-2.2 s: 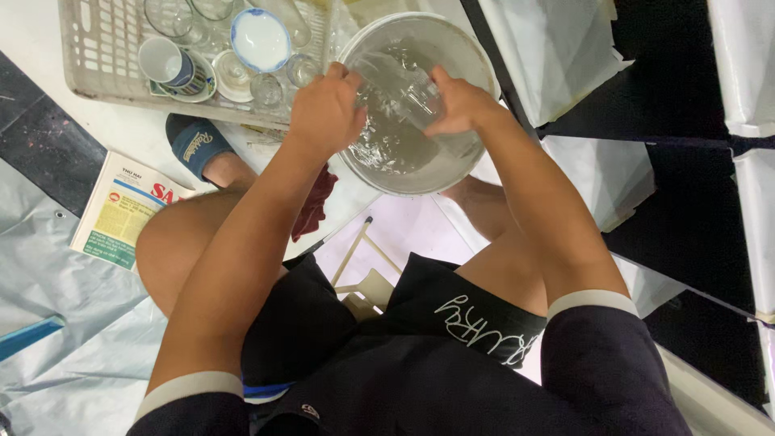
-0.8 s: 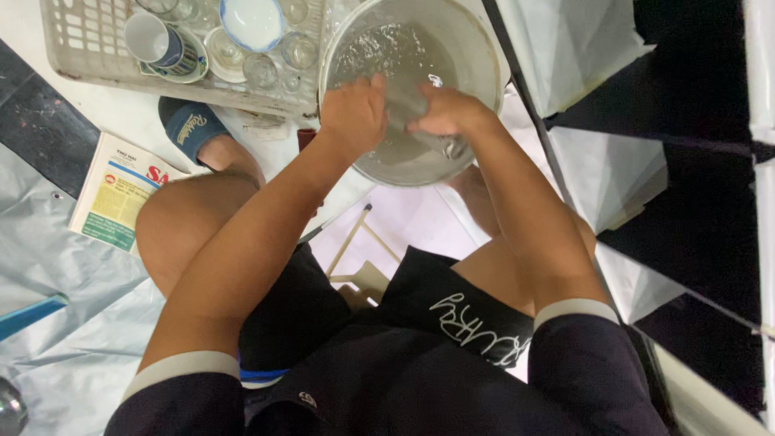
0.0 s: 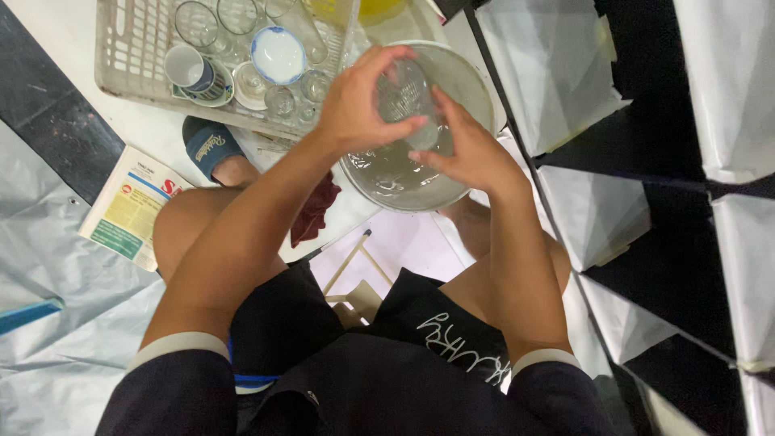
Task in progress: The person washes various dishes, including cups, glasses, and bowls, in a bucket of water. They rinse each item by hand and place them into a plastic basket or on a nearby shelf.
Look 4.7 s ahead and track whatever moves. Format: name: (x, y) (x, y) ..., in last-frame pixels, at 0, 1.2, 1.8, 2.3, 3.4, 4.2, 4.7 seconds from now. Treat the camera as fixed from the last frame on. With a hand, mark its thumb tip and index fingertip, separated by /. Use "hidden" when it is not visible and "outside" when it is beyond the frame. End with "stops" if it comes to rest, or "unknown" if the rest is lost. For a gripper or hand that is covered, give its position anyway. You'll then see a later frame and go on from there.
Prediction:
tall clear drinking glass: (406, 102) outside outside outside stops
left hand: (420, 122)/(411, 53) (174, 1)/outside outside (249, 60)/(251, 28) (405, 184)/(424, 145) (630, 389)/(677, 378) (684, 216)/(675, 239)
right hand: (415, 160)/(440, 87) (304, 181)/(290, 105) (299, 177)/(280, 98) (383, 165)/(351, 148) (529, 184)/(577, 125) outside outside

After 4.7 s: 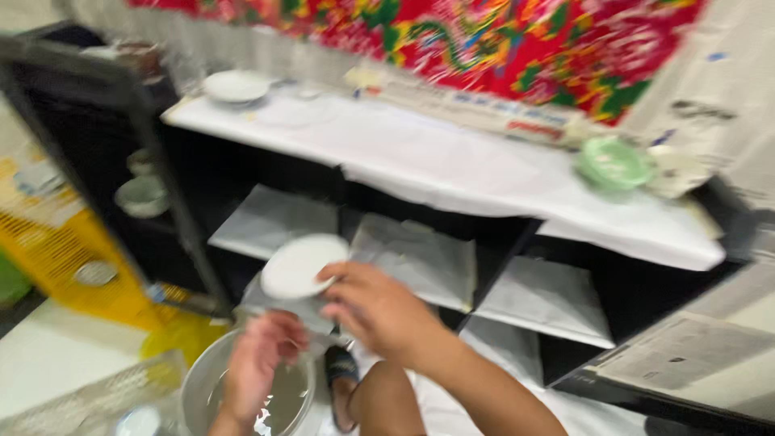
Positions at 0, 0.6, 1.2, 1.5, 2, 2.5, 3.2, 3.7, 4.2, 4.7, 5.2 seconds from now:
small white saucer: (304, 266) (235, 357) (291, 357) (285, 364) (281, 337) (261, 342) (267, 337) (290, 348) (291, 353) (267, 343) (256, 346)
left hand: (255, 325)/(295, 322) (219, 373)/(219, 380) (254, 382)/(257, 380) (253, 385)/(258, 384) (252, 356)/(235, 344) (249, 345)/(242, 345) (253, 361)/(247, 346) (268, 382)/(271, 380) (260, 385)/(260, 385) (253, 354)/(237, 349) (248, 352)/(242, 349)
right hand: (324, 313)/(324, 293) (247, 347)/(249, 343) (287, 348)/(292, 350) (284, 355)/(288, 357) (284, 328)/(285, 328) (264, 336)/(270, 334) (270, 328)/(267, 326) (294, 343)/(295, 336) (293, 347)/(294, 345) (275, 337)/(278, 333) (255, 338)/(254, 338)

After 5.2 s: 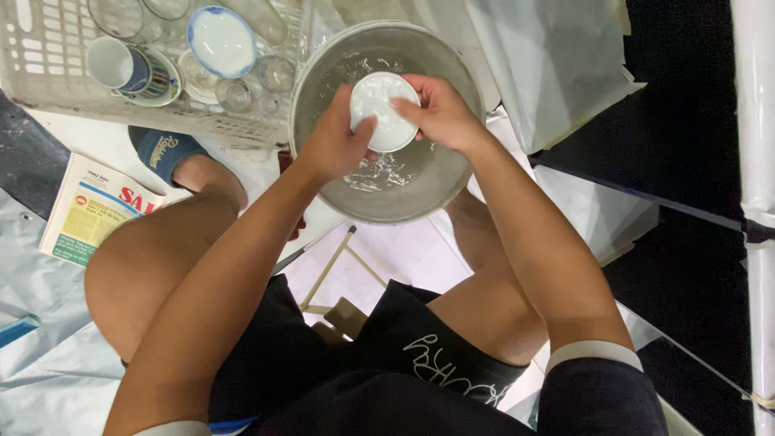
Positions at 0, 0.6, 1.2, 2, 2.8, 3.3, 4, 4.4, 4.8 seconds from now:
small white saucer: (384, 111) (382, 110) (376, 118) (395, 120) (401, 120) (405, 120) (386, 109) (375, 118) (392, 126)
left hand: (373, 117)/(361, 97) (348, 126)/(342, 114) (341, 134)/(335, 119) (384, 128)/(380, 107) (394, 133)/(389, 94) (386, 140)/(392, 91) (369, 143)/(367, 145) (347, 128)/(345, 125) (379, 132)/(371, 99)
right hand: (390, 99)/(382, 89) (392, 98)/(386, 86) (387, 111)/(386, 108) (408, 112)/(401, 102) (409, 105)/(400, 89) (413, 124)/(400, 90) (397, 108)/(400, 95) (386, 116)/(382, 110) (406, 124)/(399, 111)

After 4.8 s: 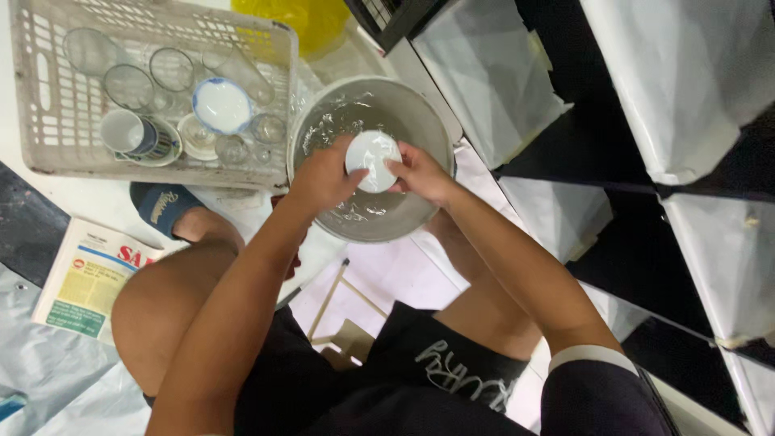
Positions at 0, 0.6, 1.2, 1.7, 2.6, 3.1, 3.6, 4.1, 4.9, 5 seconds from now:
small white saucer: (373, 161) (372, 151) (375, 157) (380, 165) (361, 152) (388, 158) (386, 154) (385, 142) (369, 160) (361, 163)
left hand: (362, 166)/(353, 140) (364, 148)/(361, 131) (374, 168)/(360, 135) (330, 173)/(334, 127) (331, 151)/(325, 132) (379, 160)/(376, 135) (374, 159)/(370, 124) (356, 160)/(365, 121) (339, 173)/(341, 155) (335, 176)/(336, 153)
right hand: (385, 158)/(377, 149) (384, 143)/(381, 131) (379, 151)/(386, 141) (397, 160)/(384, 148) (372, 148)/(371, 145) (400, 158)/(396, 148) (397, 151)/(390, 138) (395, 139)/(381, 125) (376, 155)/(375, 146) (367, 156)/(365, 147)

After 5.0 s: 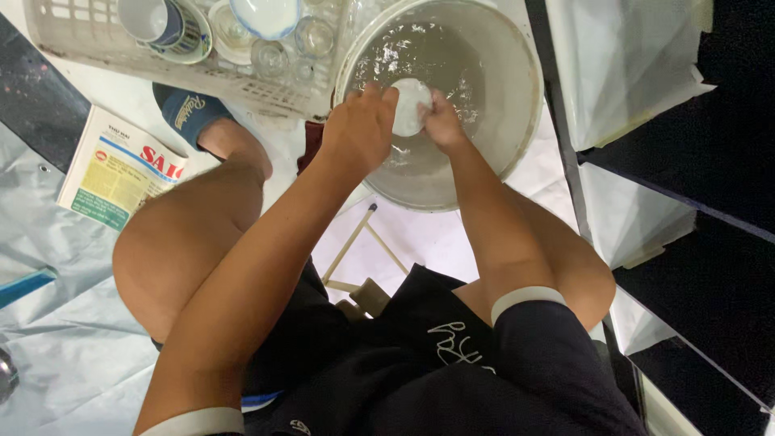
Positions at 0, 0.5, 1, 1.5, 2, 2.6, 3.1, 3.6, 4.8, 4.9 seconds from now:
small white saucer: (408, 107) (420, 99) (404, 106) (406, 99) (439, 116) (467, 95) (447, 95) (432, 101) (440, 98) (441, 98)
left hand: (381, 126)/(388, 97) (371, 99)/(380, 63) (383, 106)/(383, 80) (380, 102)/(382, 72) (427, 114)/(411, 85) (410, 128)/(415, 75) (402, 131)/(404, 84) (403, 138)/(401, 87) (396, 131)/(395, 94) (398, 135)/(394, 95)
right hand: (417, 100)/(416, 87) (417, 91)/(406, 76) (404, 97)/(411, 84) (405, 95)/(406, 84) (444, 113)/(439, 97) (481, 103)/(470, 81) (462, 102)/(456, 80) (446, 102)/(440, 83) (447, 100)/(456, 65) (447, 99)/(458, 65)

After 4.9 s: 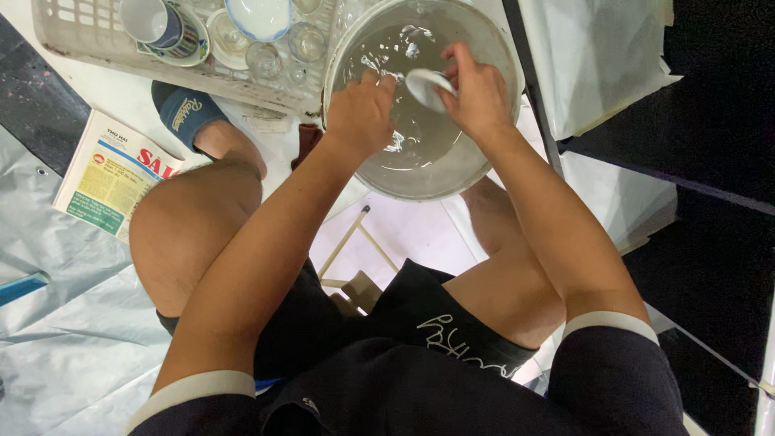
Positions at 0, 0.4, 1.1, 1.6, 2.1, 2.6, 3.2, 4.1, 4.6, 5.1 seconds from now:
small white saucer: (431, 90) (430, 89) (325, 27) (190, 27) (183, 17) (206, 32) hidden hidden hidden hidden
green dish with white flowers: hidden hidden hidden hidden hidden hidden outside outside outside (483, 298)
left hand: (391, 124)/(388, 86) (390, 118)/(383, 93) (286, 36)/(274, 23) (161, 24)/(150, 15) (198, 53)/(197, 60) (205, 54)/(206, 56) (334, 192)/(342, 143) outside outside (511, 344)/(514, 290)
right hand: (436, 91)/(446, 58) (431, 89)/(452, 55) (445, 103)/(476, 47) (386, 124)/(385, 61) (357, 148)/(348, 98) (375, 135)/(362, 90) (419, 183)/(431, 143) outside outside (537, 413)/outside

